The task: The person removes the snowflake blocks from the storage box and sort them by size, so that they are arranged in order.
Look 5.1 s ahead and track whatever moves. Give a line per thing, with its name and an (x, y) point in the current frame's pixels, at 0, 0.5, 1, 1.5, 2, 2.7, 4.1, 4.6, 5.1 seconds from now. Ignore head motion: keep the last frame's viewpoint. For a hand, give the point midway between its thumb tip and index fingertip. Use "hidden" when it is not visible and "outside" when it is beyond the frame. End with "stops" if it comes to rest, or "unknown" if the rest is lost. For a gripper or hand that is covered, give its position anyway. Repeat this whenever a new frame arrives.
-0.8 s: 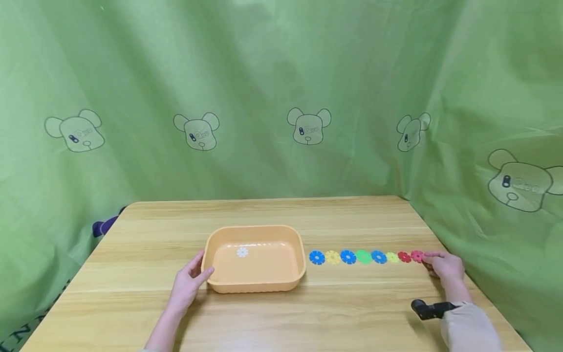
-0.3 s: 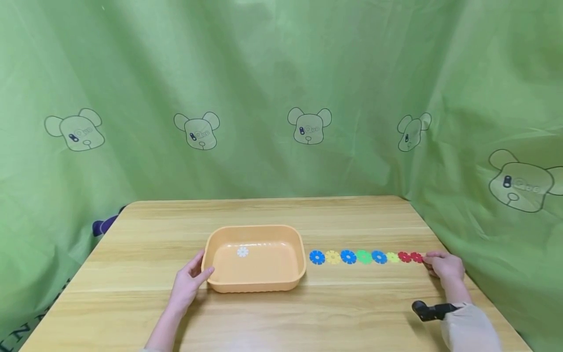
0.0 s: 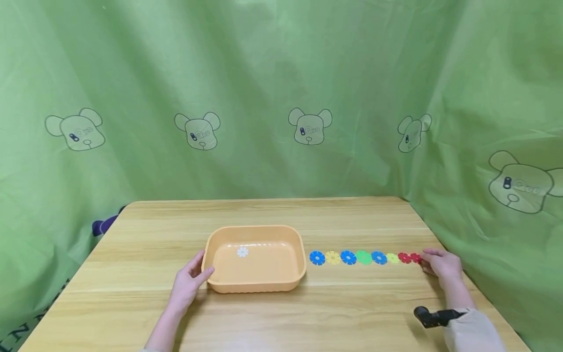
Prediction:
white snowflake block: (243, 252) (243, 252) (243, 252) (243, 252) (243, 252) (241, 251) (243, 260) (252, 257) (275, 239)
right hand: (430, 252) (392, 230) (344, 219) (301, 227) (269, 235) (257, 246) (259, 259) (268, 254) (291, 236)

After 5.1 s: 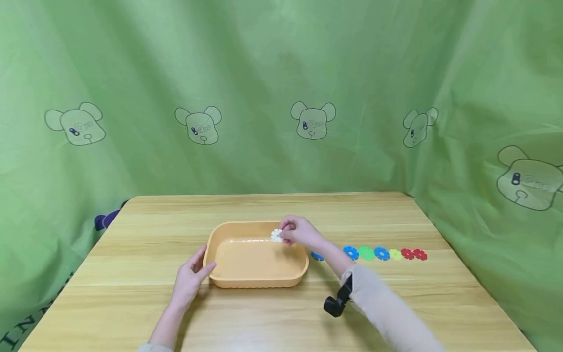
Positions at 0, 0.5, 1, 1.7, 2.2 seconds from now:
white snowflake block: (277, 236) (319, 231) (370, 238) (431, 250) (437, 256)
right hand: (293, 232) (334, 229) (386, 237) (444, 248) (451, 257)

